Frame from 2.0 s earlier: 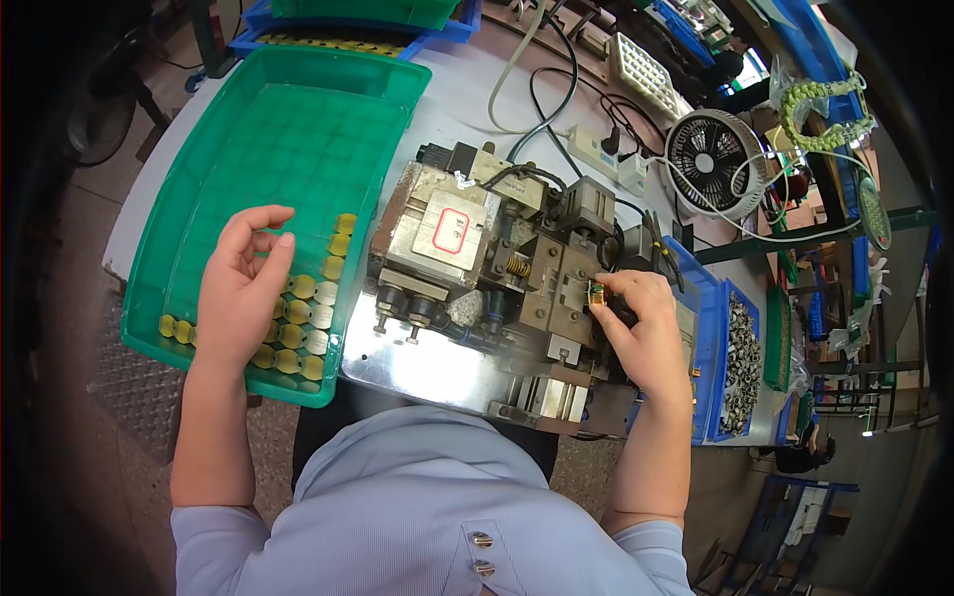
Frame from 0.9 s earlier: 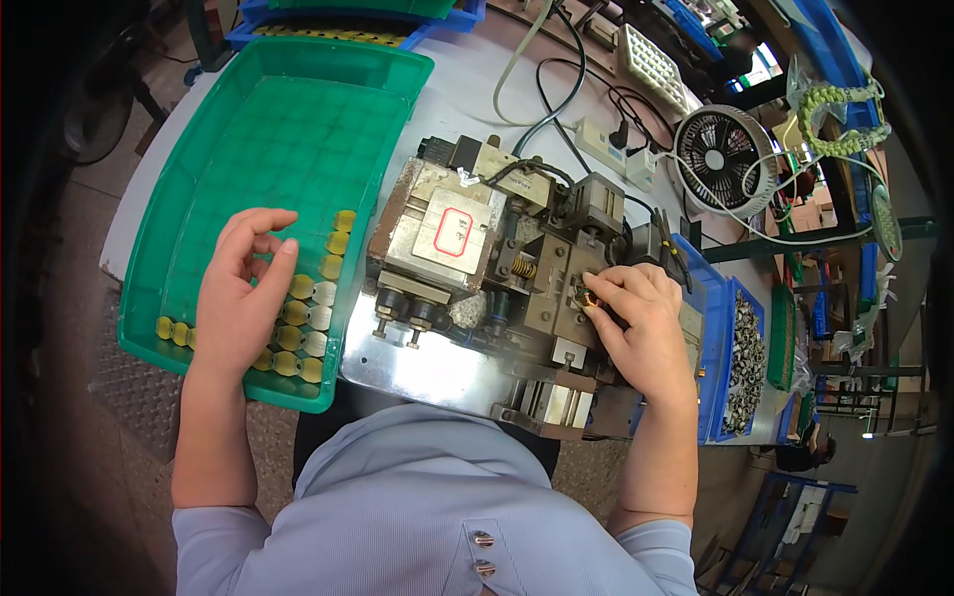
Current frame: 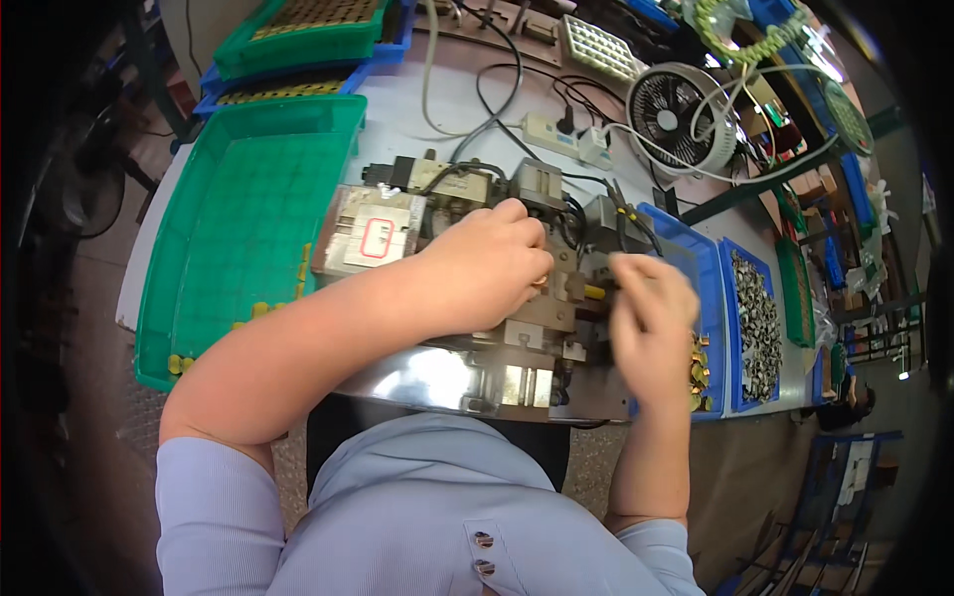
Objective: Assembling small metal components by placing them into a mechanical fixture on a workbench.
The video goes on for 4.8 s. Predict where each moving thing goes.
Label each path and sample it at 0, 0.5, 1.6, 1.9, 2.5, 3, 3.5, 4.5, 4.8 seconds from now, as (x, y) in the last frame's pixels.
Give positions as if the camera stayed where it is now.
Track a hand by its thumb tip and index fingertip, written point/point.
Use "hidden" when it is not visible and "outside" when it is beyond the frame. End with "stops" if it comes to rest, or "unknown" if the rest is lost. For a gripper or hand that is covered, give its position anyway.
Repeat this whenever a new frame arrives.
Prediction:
copper coil with yellow base: (540, 280) (540, 279) (561, 252) (290, 180) (241, 285) (245, 306) (247, 306) hidden hidden
copper coil with yellow base: hidden (688, 345) (700, 349) (714, 365) (738, 331) (739, 315) (650, 287) (549, 272) (545, 273)
left hand: (525, 281)/(535, 266) (522, 278)/(529, 265) (526, 256)/(538, 245) (287, 210)/(294, 179) (240, 285)/(243, 271) (247, 312)/(250, 303) (249, 312)/(257, 300) (235, 261)/(233, 239) (238, 262)/(238, 240)
right hand: (624, 300)/(612, 265) (691, 350)/(696, 343) (688, 357)/(696, 352) (717, 366)/(719, 363) (741, 336)/(745, 318) (738, 330)/(747, 308) (645, 306)/(650, 275) (559, 287)/(552, 261) (555, 288)/(547, 262)

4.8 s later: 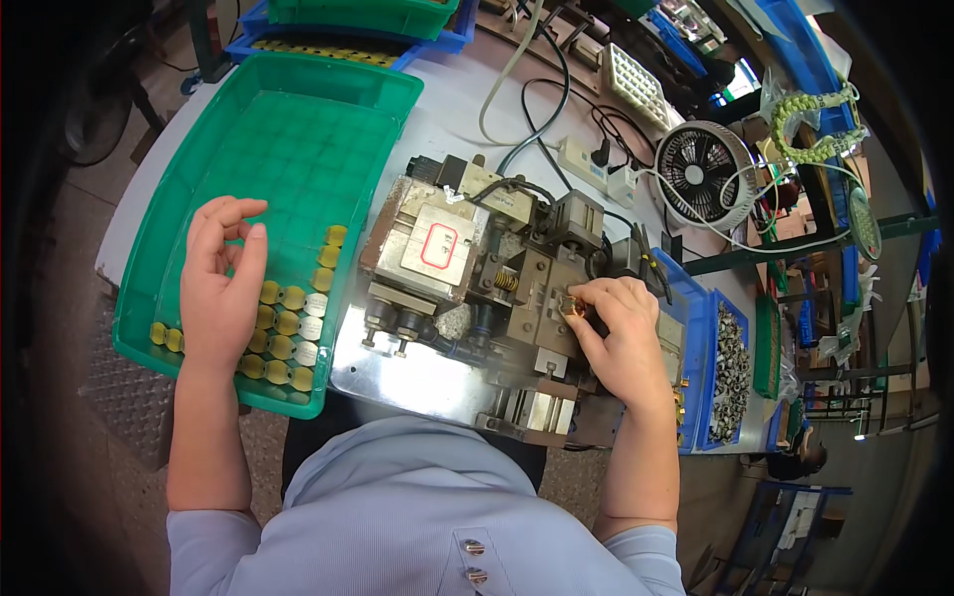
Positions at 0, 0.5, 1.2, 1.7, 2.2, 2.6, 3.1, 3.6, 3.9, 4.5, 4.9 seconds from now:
copper coil with yellow base: (572, 305) (574, 305) (553, 300) (567, 309) (590, 247) (226, 230) (225, 260) (220, 322) (220, 326) hidden hidden
copper coil with yellow base: hidden hidden hidden hidden (663, 408) (709, 398) (728, 369) (709, 343) (663, 325) (592, 305) (586, 308)
left hand: (258, 235)/(263, 210) (260, 238)/(265, 216) (508, 269)/(539, 252) (558, 309)/(569, 301) (576, 259)/(591, 235) (226, 237)/(226, 218) (216, 268)/(221, 250) (215, 332)/(218, 323) (214, 337)/(220, 325) (301, 254)/(304, 225) (313, 253)/(318, 231)
right hand: (578, 320)/(577, 295) (584, 324)/(581, 296) (575, 335)/(560, 304) (688, 408)/(689, 406) (659, 410)/(669, 413) (701, 395)/(706, 389) (726, 374)/(731, 359) (709, 355)/(718, 334) (665, 342)/(673, 314) (588, 325)/(596, 293) (585, 325)/(590, 295)

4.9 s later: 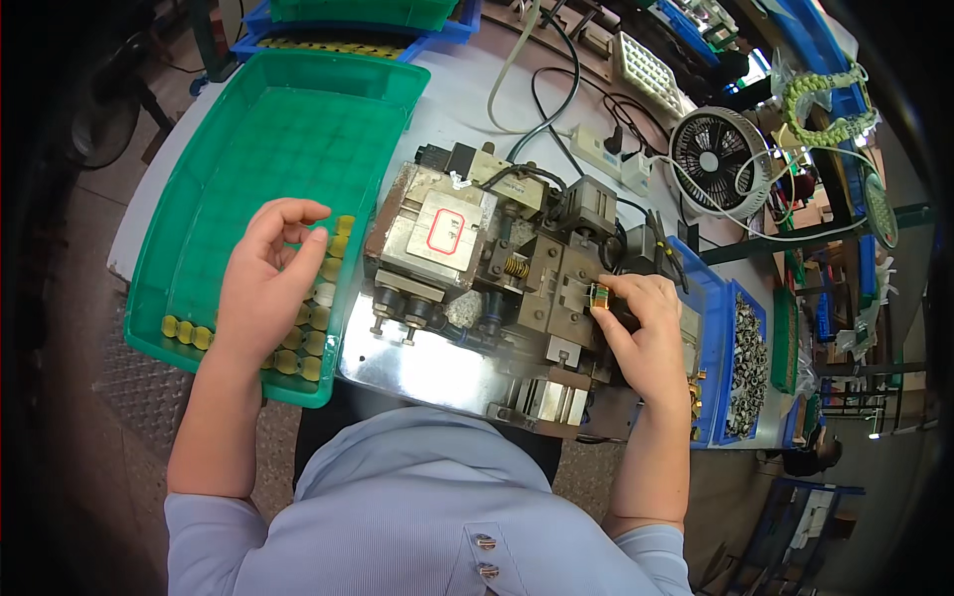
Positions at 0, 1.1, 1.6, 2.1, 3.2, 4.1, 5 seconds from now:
copper coil with yellow base: (599, 297) (583, 291) (583, 290) (578, 294) (604, 306) (600, 305) (409, 172)
copper coil with yellow base: hidden hidden hidden hidden (686, 387) (683, 370) (703, 376)
left hand: (320, 242)/(325, 221) (335, 254)/(341, 228) (334, 256)/(343, 230) (329, 260)/(338, 233) (568, 297)/(578, 285) (554, 294)/(572, 282) (352, 188)/(364, 154)
right hand: (599, 313)/(603, 282) (587, 310)/(586, 281) (587, 309)/(584, 279) (596, 317)/(584, 289) (689, 393)/(688, 390) (673, 372)/(676, 372) (694, 368)/(699, 364)

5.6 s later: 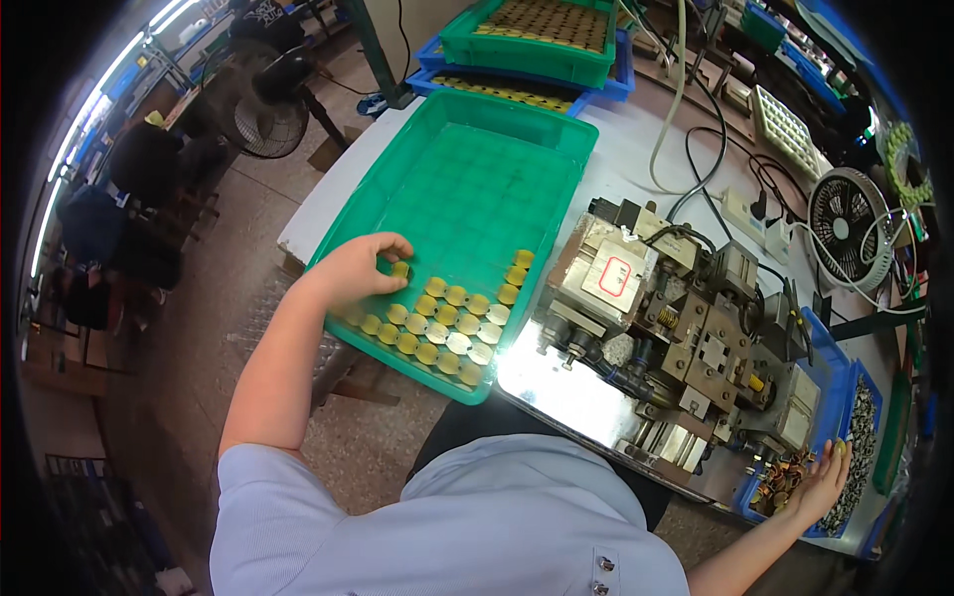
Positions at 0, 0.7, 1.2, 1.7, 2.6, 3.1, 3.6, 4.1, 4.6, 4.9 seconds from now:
copper coil with yellow base: (400, 270) (404, 293) stops
copper coil with yellow base: (839, 448) (842, 407) (748, 355) (732, 351) (721, 351) (720, 350) (716, 349) (722, 353) (727, 361) (728, 359)
left hand: (399, 273)/(404, 256) (405, 301)/(407, 294) (398, 267)/(399, 240) (501, 265)/(511, 236) (508, 279)/(521, 253) (510, 283)/(523, 256) (563, 269)/(584, 243) (702, 349)/(714, 337) (706, 353)/(710, 343) (699, 350)/(706, 342)
right hand: (841, 451)/(847, 440) (838, 421)/(849, 399) (744, 377)/(753, 344) (735, 370)/(737, 338) (729, 367)/(727, 340) (731, 369)/(725, 337) (729, 387)/(719, 345) (842, 435)/(850, 414) (793, 447)/(799, 448) (790, 448)/(796, 445)

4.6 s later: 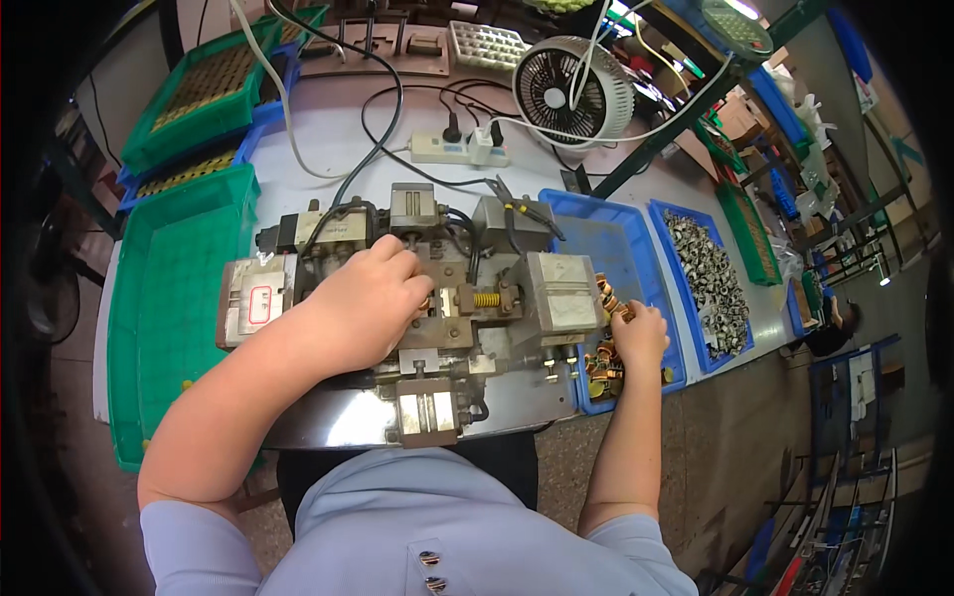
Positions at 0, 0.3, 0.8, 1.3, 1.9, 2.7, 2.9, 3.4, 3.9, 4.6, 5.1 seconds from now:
copper coil with yellow base: (425, 302) (428, 299) (432, 294) (409, 246) (163, 356) (176, 380) (178, 387) stops
copper coil with yellow base: (622, 311) (628, 310) (630, 310) (620, 314) (638, 311) (671, 272) (626, 265) (489, 275) (455, 284) (436, 291) (434, 293)
left hand: (419, 303)/(419, 291) (411, 304)/(416, 292) (415, 301)/(416, 289) (395, 261)/(407, 231) (168, 363)/(164, 351) (179, 385)/(183, 373) (183, 390)/(186, 378) (172, 385)/(174, 367) (210, 357)/(201, 326) (222, 364)/(217, 333) (226, 364)/(222, 335)
right hand: (627, 314)/(637, 309) (625, 316)/(631, 310) (625, 320)/(627, 318) (614, 319)/(619, 311) (629, 319)/(638, 303) (665, 283)/(665, 261) (628, 281)/(629, 250) (493, 295)/(490, 258) (469, 297)/(453, 267) (451, 302)/(431, 276) (450, 306)/(427, 278)

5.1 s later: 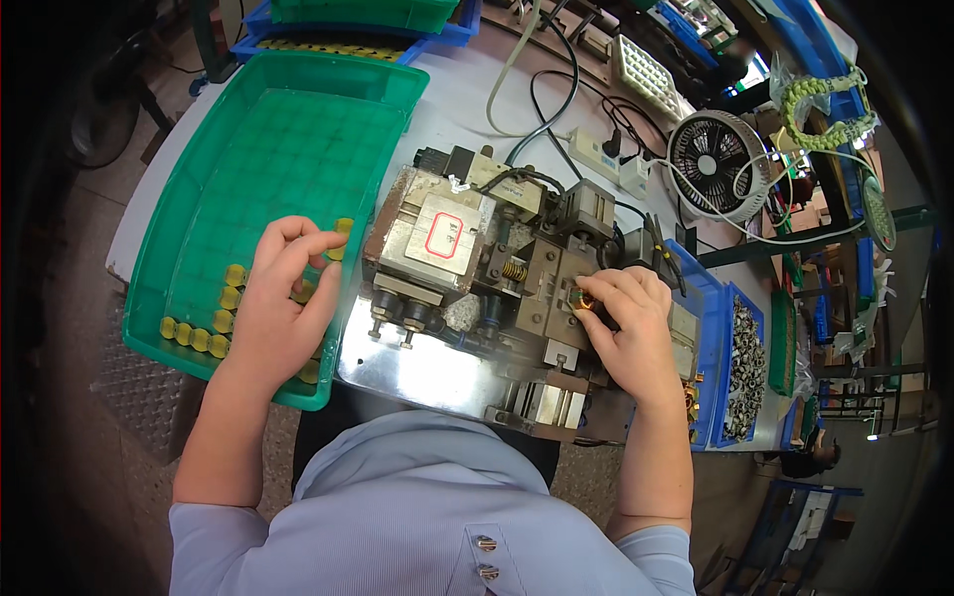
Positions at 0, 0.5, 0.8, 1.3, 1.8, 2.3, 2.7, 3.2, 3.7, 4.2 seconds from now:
copper coil with yellow base: (581, 298) (574, 294) (572, 292) (573, 299) (577, 214) (216, 234) (211, 245) (209, 309) (212, 307) hidden
copper coil with yellow base: hidden hidden hidden hidden hidden (707, 359) (730, 355) (731, 335) (671, 317) (601, 295)
left hand: (331, 276)/(343, 242) (322, 272)/(335, 238) (500, 274)/(523, 256) (561, 300)/(569, 286) (562, 236)/(563, 211) (213, 244)/(214, 221) (207, 260)/(211, 243) (206, 317)/(209, 307) (208, 318)/(211, 303) (282, 244)/(291, 209)
right hand: (587, 315)/(584, 283) (596, 326)/(575, 290) (596, 329)/(576, 288) (714, 363)/(717, 348) (669, 362)/(682, 342) (701, 350)/(708, 344) (729, 359)/(728, 350) (730, 349)/(734, 330) (665, 330)/(676, 303) (605, 314)/(608, 281)

